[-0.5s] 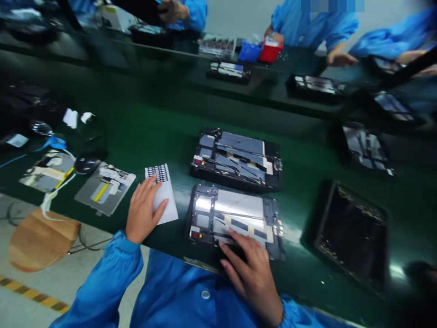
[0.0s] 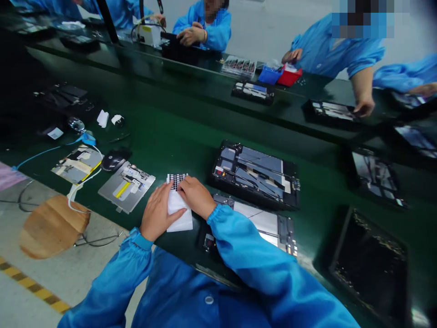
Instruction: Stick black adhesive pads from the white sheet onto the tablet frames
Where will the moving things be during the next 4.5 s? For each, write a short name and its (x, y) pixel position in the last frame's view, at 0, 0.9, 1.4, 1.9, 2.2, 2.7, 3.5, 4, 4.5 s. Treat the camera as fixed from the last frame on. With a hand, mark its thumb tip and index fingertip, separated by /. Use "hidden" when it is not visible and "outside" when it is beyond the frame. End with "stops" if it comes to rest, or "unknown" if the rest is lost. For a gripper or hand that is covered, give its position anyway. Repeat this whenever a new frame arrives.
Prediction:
open tablet frame with silver plate: (250, 231) (240, 228) (238, 225) (236, 220) stops
left hand: (184, 208)/(174, 182) (215, 247)/(221, 236) (223, 247)/(225, 238) (245, 262)/(251, 256) (252, 259)/(254, 258) (251, 258)/(253, 259) (259, 260)/(264, 261) (263, 258)/(263, 263) (262, 257)/(262, 262)
right hand: (180, 190)/(178, 191) (290, 271)/(284, 271) (292, 274)/(288, 272) (267, 269)/(262, 264) (268, 268)/(263, 263) (266, 267)/(260, 259) (275, 269)/(273, 265) (273, 268)/(270, 263) (274, 268)/(269, 262)

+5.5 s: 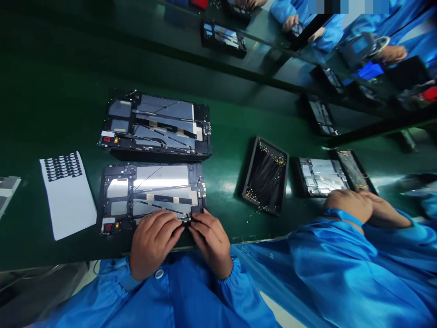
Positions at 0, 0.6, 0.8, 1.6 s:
left hand: (179, 227)/(180, 224) (139, 234)/(139, 232) (129, 231)/(127, 225) (82, 242)/(32, 214)
right hand: (193, 230)/(188, 225) (185, 233)/(180, 220) (187, 226)/(187, 215) (195, 222)/(205, 204)

